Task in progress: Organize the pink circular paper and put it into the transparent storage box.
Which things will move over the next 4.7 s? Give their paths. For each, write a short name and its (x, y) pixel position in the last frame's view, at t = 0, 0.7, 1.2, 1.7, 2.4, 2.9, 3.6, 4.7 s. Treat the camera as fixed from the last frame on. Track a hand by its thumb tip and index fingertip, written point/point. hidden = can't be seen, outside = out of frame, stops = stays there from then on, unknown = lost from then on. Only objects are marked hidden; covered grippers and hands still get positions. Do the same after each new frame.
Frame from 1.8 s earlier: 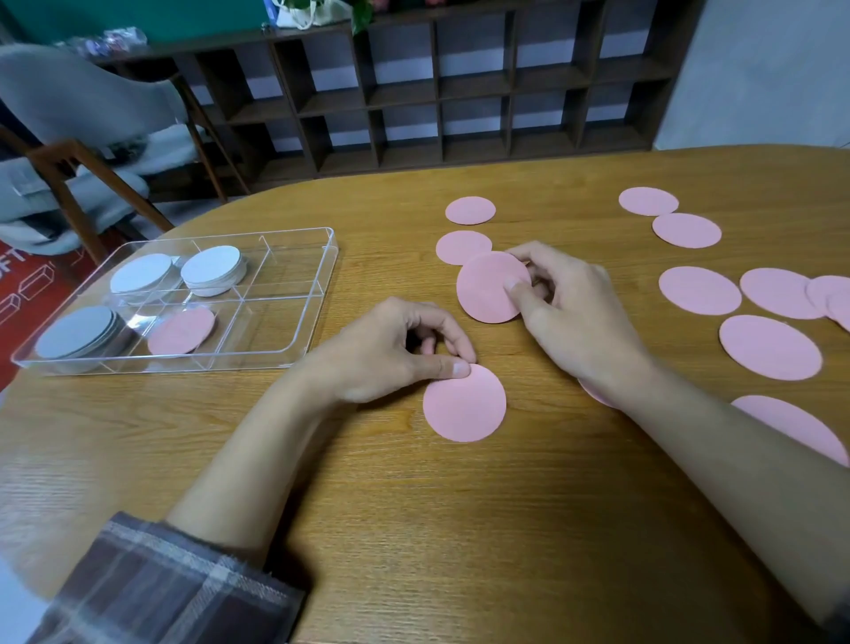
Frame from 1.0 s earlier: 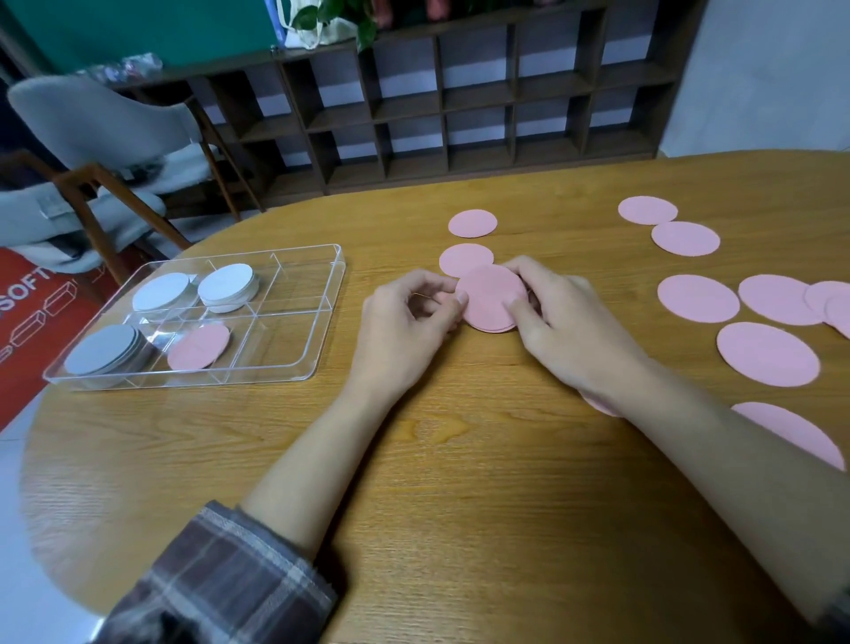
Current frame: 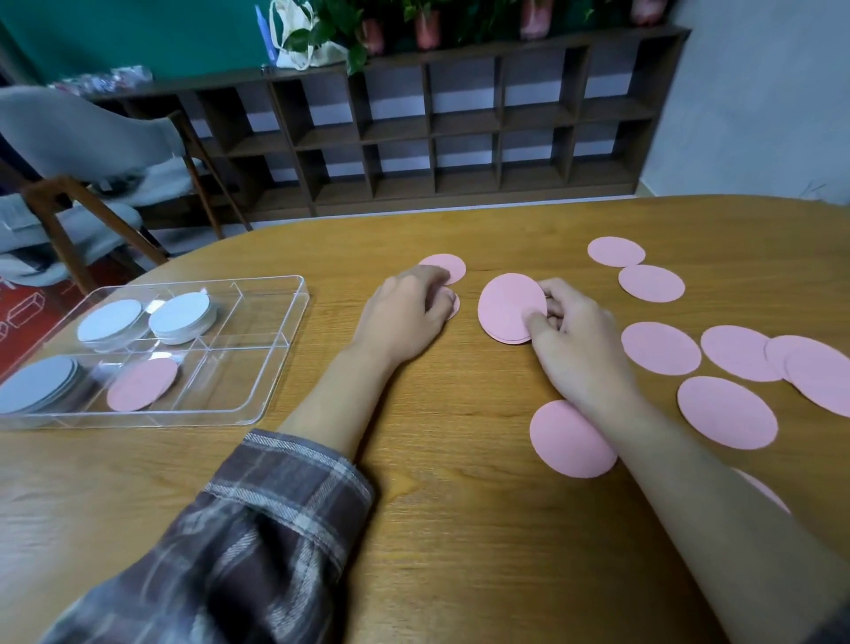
stack of pink paper circles: (513, 308) (505, 309) (478, 323) (465, 332) (467, 330) (448, 338) (455, 342) (688, 341)
pink paper circle: (450, 304) (430, 410) (430, 410) (430, 410) (448, 380) (447, 341) hidden hidden
pink paper circle: (442, 268) (460, 349) (458, 333) hidden hidden hidden hidden hidden
pink paper circle: (572, 438) (572, 438) (572, 438) (572, 438) (572, 438) (572, 438) (572, 438) (629, 363)
left hand: (447, 293)/(447, 277) (470, 365)/(455, 353) (429, 310)/(432, 310) (451, 343)/(430, 332) (440, 359)/(428, 352) (431, 334)/(423, 332) (448, 350)/(434, 323) (626, 360)/(622, 349)
right hand: (536, 307)/(521, 296) (529, 313)/(510, 296) (503, 316)/(471, 290) (481, 331)/(466, 319) (490, 325)/(462, 302) (478, 323)/(438, 317) (475, 338)/(457, 327) (720, 339)/(691, 306)

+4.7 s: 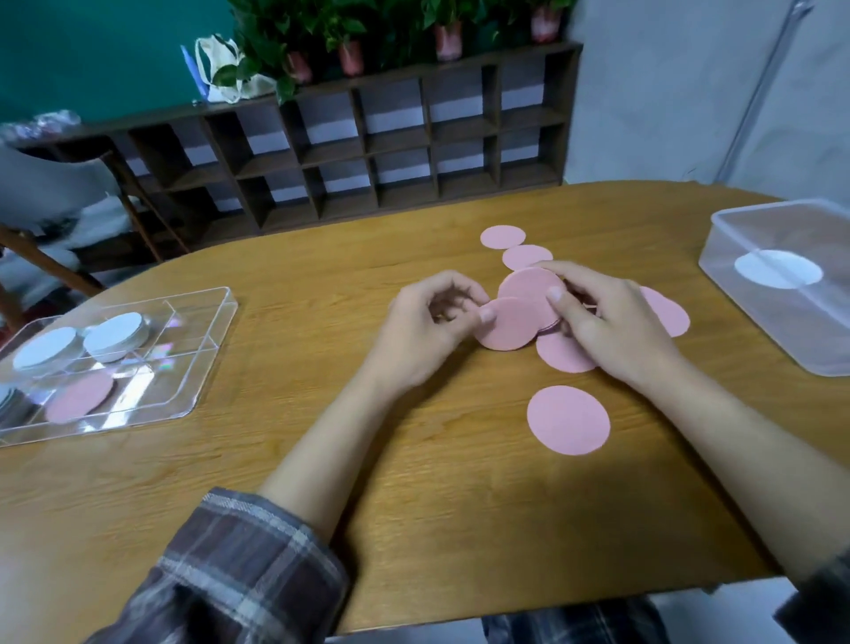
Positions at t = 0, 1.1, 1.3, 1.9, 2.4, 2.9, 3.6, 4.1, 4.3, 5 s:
stack of pink paper circles: (533, 295) (535, 291) (536, 293) (532, 291) (517, 302) (518, 310) (552, 281) (532, 288) (524, 301) (525, 304)
pink paper circle: (568, 420) (568, 420) (560, 412) (513, 328) (510, 312) hidden hidden hidden hidden hidden
pink paper circle: (566, 349) (566, 349) (566, 349) (566, 349) (566, 349) (566, 349) (549, 343) (521, 308) (523, 310) hidden
left hand: (486, 315)/(481, 307) (561, 377)/(548, 357) (571, 417)/(568, 372) (501, 315)/(492, 312) (498, 299)/(482, 306) (501, 298)/(493, 301) (554, 357)/(542, 341) (504, 312)/(502, 294) (507, 310)/(502, 278) (510, 301)/(506, 280)
right hand: (553, 289)/(530, 267) (554, 285)/(541, 273) (553, 284)/(541, 275) (552, 288)/(527, 263) (527, 298)/(511, 270) (529, 301)/(513, 276) (568, 272)/(553, 257) (555, 280)/(525, 257) (553, 284)/(521, 263) (542, 294)/(523, 270)

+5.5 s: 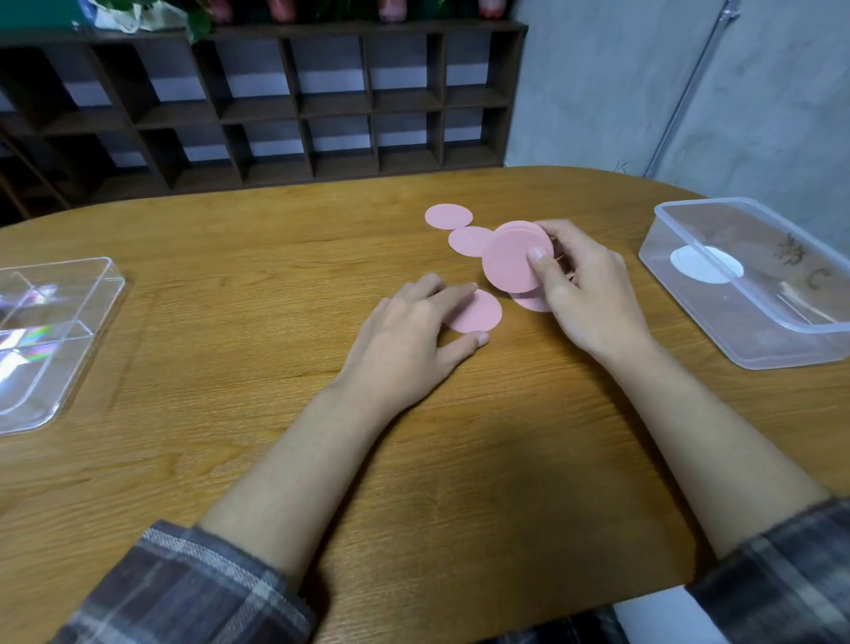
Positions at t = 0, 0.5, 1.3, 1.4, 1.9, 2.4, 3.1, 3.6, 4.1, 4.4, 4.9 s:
stack of pink paper circles: (517, 256) (494, 268) (473, 286) (479, 291) (597, 250) (601, 246) (569, 264) (540, 272) (543, 277) (564, 262) (562, 263)
pink paper circle: (473, 311) (473, 291) (470, 294) hidden hidden hidden hidden hidden hidden hidden hidden
pink paper circle: (614, 307) (614, 307) (614, 307) (614, 307) (614, 307) (614, 307) (527, 299) (533, 287) hidden hidden hidden
left hand: (485, 331)/(475, 284) (454, 280)/(449, 287) (451, 287)/(446, 270) (461, 292)/(453, 267) (534, 318)/(532, 299) (577, 326)/(571, 292) (526, 335)/(518, 294) (520, 294)/(515, 271) (535, 298)/(514, 281) (540, 330)/(510, 288) (515, 303)/(516, 284)
right hand: (536, 252)/(522, 232) (514, 268)/(497, 249) (488, 285)/(476, 258) (496, 288)/(484, 272) (613, 255)/(605, 243) (620, 249)/(613, 236) (584, 264)/(586, 217) (572, 270)/(545, 237) (561, 277)/(549, 250) (582, 260)/(576, 235) (585, 267)/(565, 239)

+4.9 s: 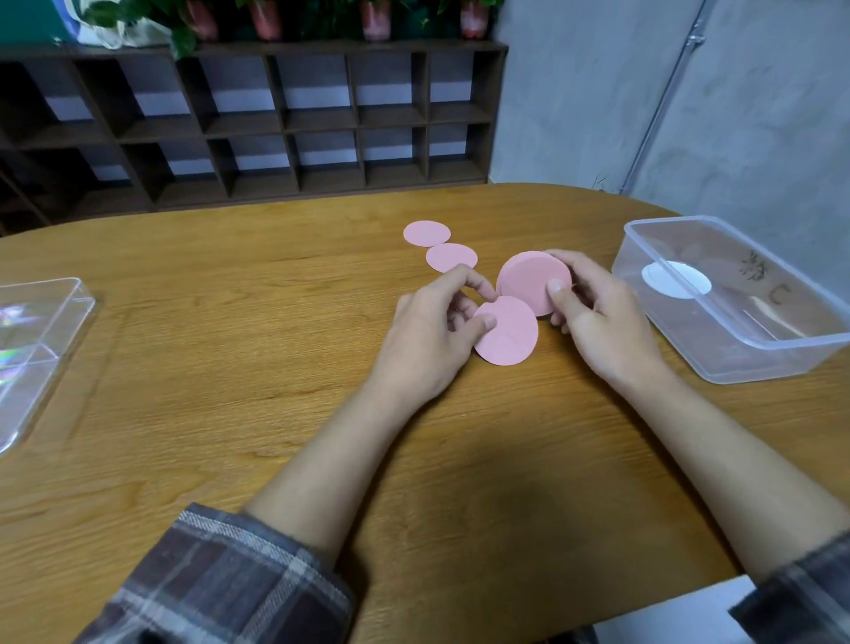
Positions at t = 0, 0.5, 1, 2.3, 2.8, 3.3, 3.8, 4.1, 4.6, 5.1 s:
stack of pink paper circles: (534, 281) (512, 296) (513, 304) (503, 301) (528, 287) (533, 285) (533, 285) (533, 283) (524, 289) (517, 296)
pink paper circle: (516, 302) (516, 302) (516, 302) (501, 310) hidden hidden hidden hidden hidden hidden
pink paper circle: (505, 331) (508, 313) hidden hidden hidden hidden hidden hidden hidden hidden
pink paper circle: (452, 258) (452, 258) (452, 258) (452, 258) (452, 258) (452, 258) (461, 274) (472, 305) (479, 304) (488, 304)
pink paper circle: (426, 232) (426, 232) (426, 232) (426, 232) (426, 232) (426, 232) (432, 245) (439, 277) (434, 281) (427, 289)
left hand: (487, 321)/(488, 303) (492, 309)/(483, 301) (492, 312)/(469, 296) (486, 302)/(479, 279) (472, 290)/(461, 271) (466, 272)/(448, 240) (474, 277)/(453, 263) (479, 307)/(481, 309) (455, 286)/(466, 283) (469, 302)/(475, 276)
right hand: (556, 285)/(537, 258) (546, 288)/(508, 268) (526, 299)/(514, 277) (515, 304)/(520, 253) (536, 292)/(535, 273) (542, 286)/(542, 268) (543, 288)/(541, 270) (543, 287)/(544, 262) (531, 298)/(524, 269) (525, 301)/(511, 255)

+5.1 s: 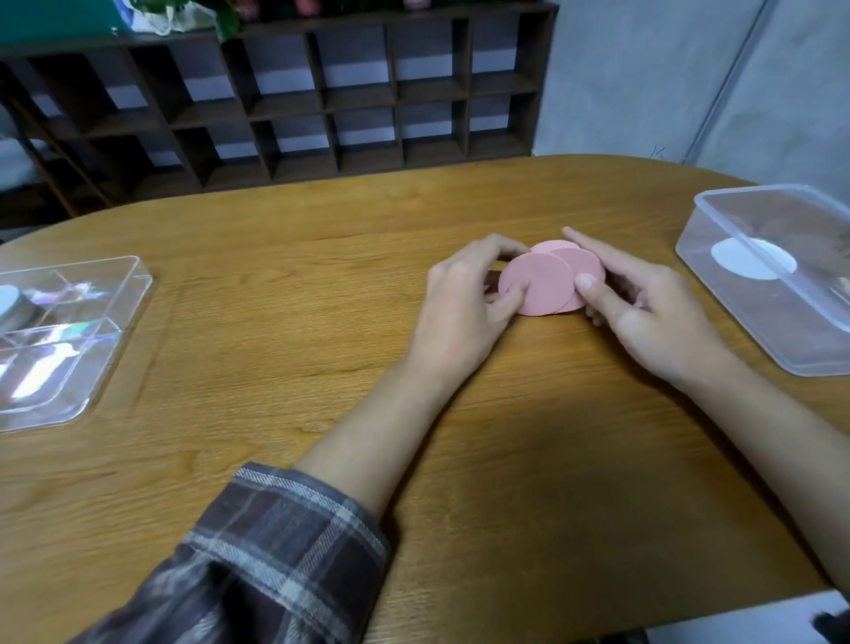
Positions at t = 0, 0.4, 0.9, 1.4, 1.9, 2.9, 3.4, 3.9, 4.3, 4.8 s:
stack of pink paper circles: (568, 275) (552, 275) (560, 277) (570, 275) (573, 275) (549, 275) (557, 280) (484, 367) (110, 458) outside
pink paper circle: (479, 264) (470, 272) (470, 272) (516, 267) (539, 293) (558, 284) hidden hidden hidden hidden
left hand: (516, 281)/(523, 253) (525, 276)/(517, 259) (508, 291)/(477, 247) (480, 260)/(478, 274) (493, 254)/(491, 271) (531, 276)/(513, 238) (521, 290)/(520, 256) (464, 358)/(461, 328) (186, 408)/(182, 370) outside
right hand: (577, 281)/(564, 230) (558, 286)/(573, 220) (568, 283)/(562, 258) (575, 281)/(567, 255) (577, 278)/(568, 252) (582, 272)/(566, 225) (568, 288)/(558, 261) (509, 353)/(498, 317) (253, 391)/(257, 355) outside

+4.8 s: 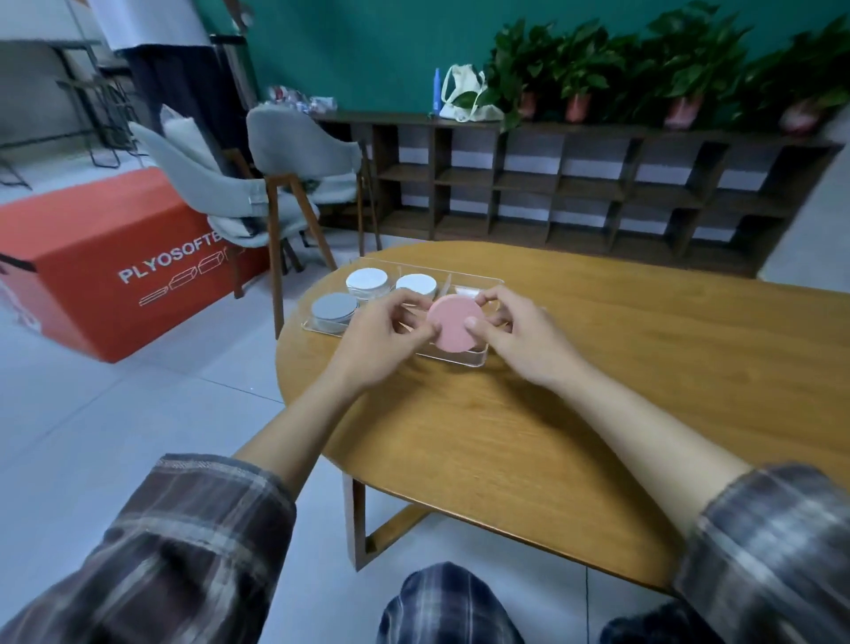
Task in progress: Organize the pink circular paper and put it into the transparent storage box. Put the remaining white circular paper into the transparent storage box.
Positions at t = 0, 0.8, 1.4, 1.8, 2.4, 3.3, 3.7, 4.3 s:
stack of pink paper circles: (456, 323) (391, 308) (402, 313) (410, 317) stops
left hand: (437, 326)/(434, 315) (378, 296)/(371, 302) (435, 315)/(428, 311) (635, 350)/(619, 325) outside outside outside outside
right hand: (468, 322)/(473, 310) (404, 304)/(409, 311) (454, 300)/(453, 284) (666, 342)/(664, 313) outside outside outside outside

